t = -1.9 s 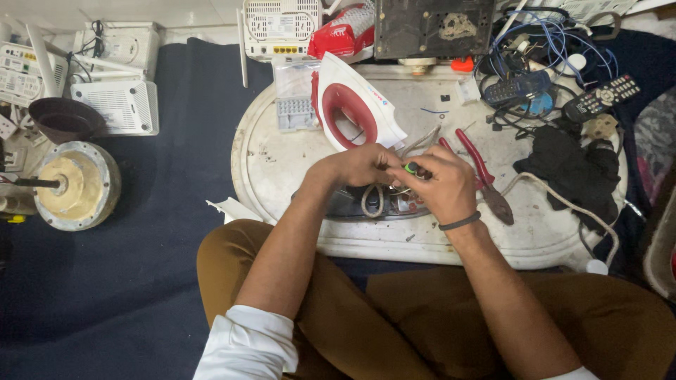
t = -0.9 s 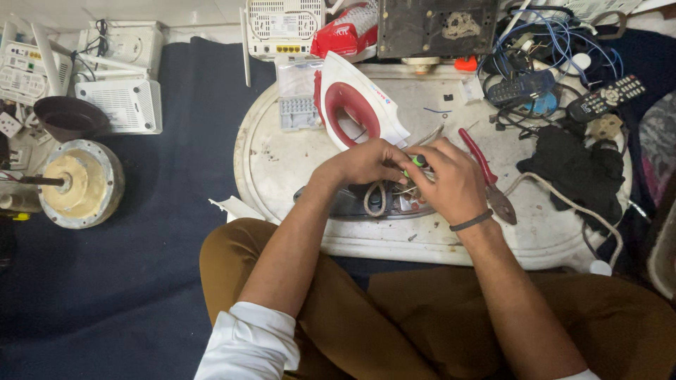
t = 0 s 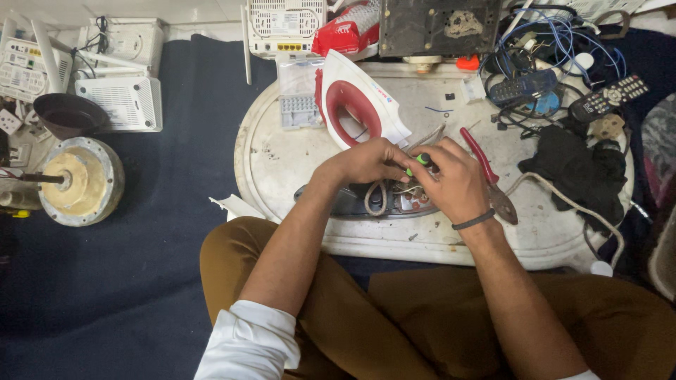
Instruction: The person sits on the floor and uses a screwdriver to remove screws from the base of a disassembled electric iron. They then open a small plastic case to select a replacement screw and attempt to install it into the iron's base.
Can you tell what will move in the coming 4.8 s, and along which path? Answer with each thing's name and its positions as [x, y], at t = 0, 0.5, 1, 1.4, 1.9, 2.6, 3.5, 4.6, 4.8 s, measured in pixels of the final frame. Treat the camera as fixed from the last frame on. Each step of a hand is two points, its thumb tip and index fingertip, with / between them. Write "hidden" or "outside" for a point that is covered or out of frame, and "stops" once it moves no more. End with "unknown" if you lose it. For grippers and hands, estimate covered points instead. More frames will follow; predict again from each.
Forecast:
left hand: [407, 182]/[418, 172] [406, 183]/[417, 174] [398, 183]/[401, 179] [400, 184]/[403, 177] [397, 185]/[404, 179] [387, 186]/[406, 177] [400, 186]/[405, 179] [397, 184]/[395, 180] [400, 186]/[405, 184]
right hand: [411, 163]/[415, 151] [407, 165]/[414, 153] [394, 176]/[404, 161] [397, 175]/[403, 160] [420, 137]/[404, 168] [437, 124]/[420, 150] [409, 137]/[406, 166] [394, 149]/[391, 173] [407, 145]/[405, 175]

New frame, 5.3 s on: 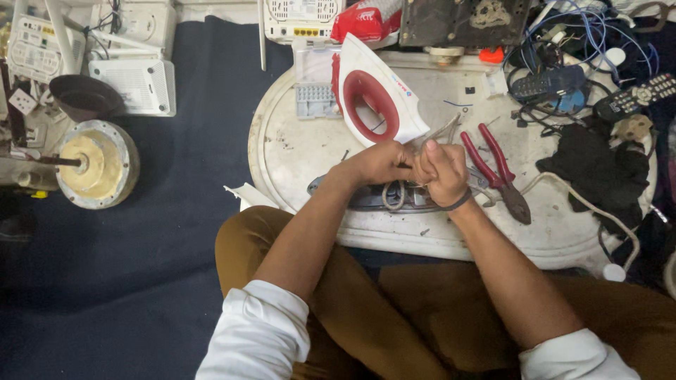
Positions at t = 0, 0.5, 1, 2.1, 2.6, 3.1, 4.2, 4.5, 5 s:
green and black screwdriver: hidden hidden [432, 165] hidden [425, 174] hidden [434, 167] [440, 165] [450, 159]
left hand: [419, 184]/[414, 177] [424, 184]/[428, 179] [419, 178]/[422, 180] [422, 184]/[428, 179] [420, 182]/[422, 171] [415, 184]/[416, 182] [417, 183]/[426, 177] [419, 180]/[419, 179] [428, 175]/[439, 162]
right hand: [434, 142]/[436, 175] [427, 144]/[439, 175] [446, 140]/[430, 156] [447, 138]/[449, 172] [426, 161]/[409, 150] [428, 144]/[417, 173] [440, 158]/[425, 166] [429, 172]/[420, 163] [450, 153]/[446, 146]

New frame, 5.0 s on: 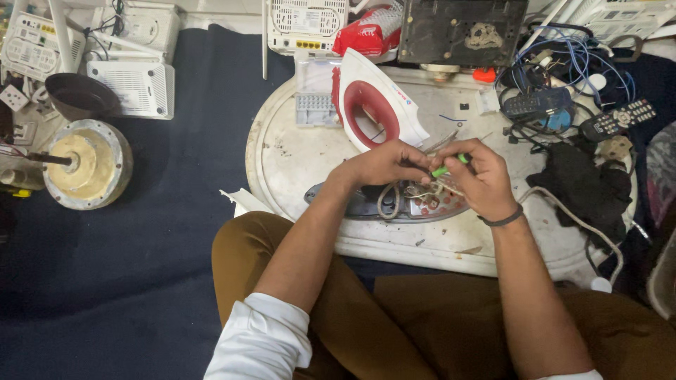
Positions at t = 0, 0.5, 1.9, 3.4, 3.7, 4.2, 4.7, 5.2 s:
green and black screwdriver: [448, 167] [445, 165] [442, 167] hidden hidden [472, 169] [493, 178] [490, 180]
left hand: [426, 183]/[436, 171] [424, 181]/[432, 175] [415, 183]/[430, 176] [413, 191]/[415, 184] [415, 191]/[418, 181] [425, 168]/[433, 173] [453, 201]/[467, 192] [458, 208]/[471, 200]
right hand: [448, 161]/[444, 155] [437, 160]/[435, 152] [426, 166]/[427, 155] [427, 152]/[431, 188] [430, 149]/[437, 183] [545, 130]/[519, 164] [560, 139]/[546, 165] [540, 141]/[530, 163]

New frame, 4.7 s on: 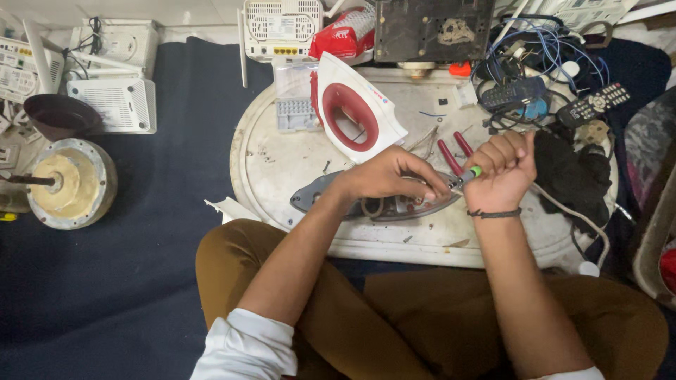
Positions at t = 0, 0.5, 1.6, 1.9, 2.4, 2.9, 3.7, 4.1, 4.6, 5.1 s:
green and black screwdriver: [472, 173] [469, 176] [436, 185] [436, 189] [432, 194] [431, 195] [429, 195] [431, 190] [429, 185] [427, 184]
left hand: [432, 200]/[445, 190] [436, 207]/[449, 198] [423, 163]/[431, 155] [420, 170]/[431, 162] [421, 170]/[431, 165] [422, 169]/[430, 165] [422, 169]/[429, 165] [424, 164]/[435, 162] [425, 152]/[441, 153] [424, 145]/[439, 147]
right hand: [533, 131]/[522, 157] [514, 135]/[506, 157] [442, 185]/[426, 179] [442, 189]/[425, 181] [440, 189]/[420, 192] [441, 186]/[419, 198] [441, 183]/[415, 204] [445, 177]/[419, 191] [443, 171]/[418, 180] [440, 165]/[415, 169]

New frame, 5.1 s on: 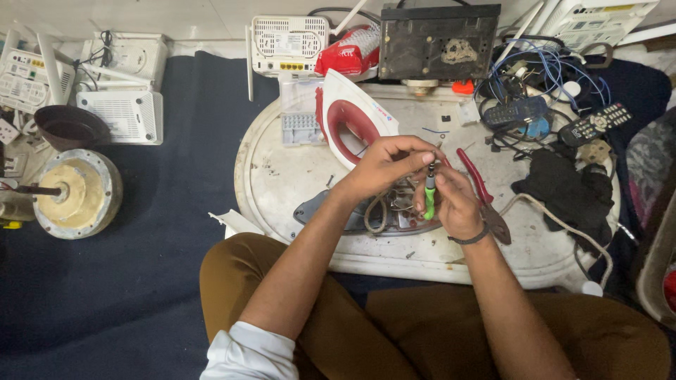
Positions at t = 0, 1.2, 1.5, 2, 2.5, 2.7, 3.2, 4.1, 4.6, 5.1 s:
green and black screwdriver: [430, 194] [432, 196] [431, 196] [419, 193] [385, 202] [383, 203] [386, 208] [392, 195] [399, 188] [400, 190]
clear plastic bit case: [301, 111] [301, 111] [301, 111] [303, 114] [301, 122] [302, 125] [306, 129] [292, 134] [301, 142] [322, 164]
left hand: [428, 157]/[442, 159] [429, 158]/[441, 157] [398, 129]/[403, 129] [331, 139]/[323, 126] [330, 150]/[322, 146] [327, 151]/[325, 147] [321, 147]/[323, 149] [316, 145]/[312, 138] [322, 160]/[317, 144] [342, 189]/[341, 175]
right hand: [443, 176]/[418, 180] [441, 174]/[420, 182] [439, 175]/[419, 182] [423, 173]/[408, 178] [383, 183]/[370, 188] [380, 184]/[368, 190] [382, 187]/[370, 191] [392, 175]/[382, 180] [401, 164]/[390, 163] [402, 165]/[390, 165]

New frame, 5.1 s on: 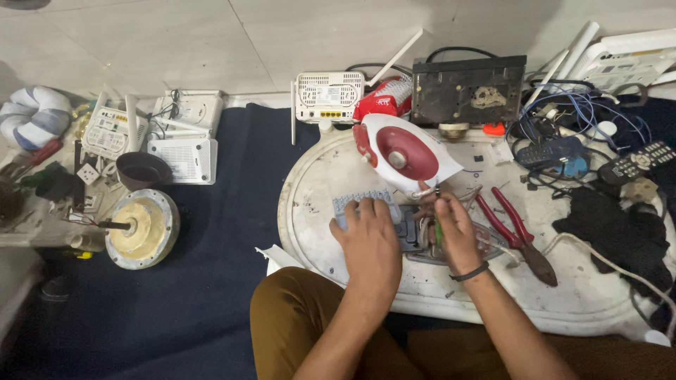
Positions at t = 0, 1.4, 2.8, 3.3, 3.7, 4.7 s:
green and black screwdriver: [438, 224] hidden [551, 254] [556, 240] [561, 229] [533, 229]
clear plastic bit case: [364, 201] [510, 181] [525, 192] [521, 199] [523, 193] [523, 193]
left hand: [382, 223]/[381, 209] [489, 234]/[484, 179] [451, 207]/[458, 201] [471, 217]/[467, 200] [471, 216]/[469, 197] [530, 238]/[543, 210]
right hand: [439, 200]/[427, 199] [516, 204]/[515, 199] [522, 222]/[522, 221] [518, 228]/[528, 232] [550, 229]/[551, 241] [527, 234]/[527, 237]

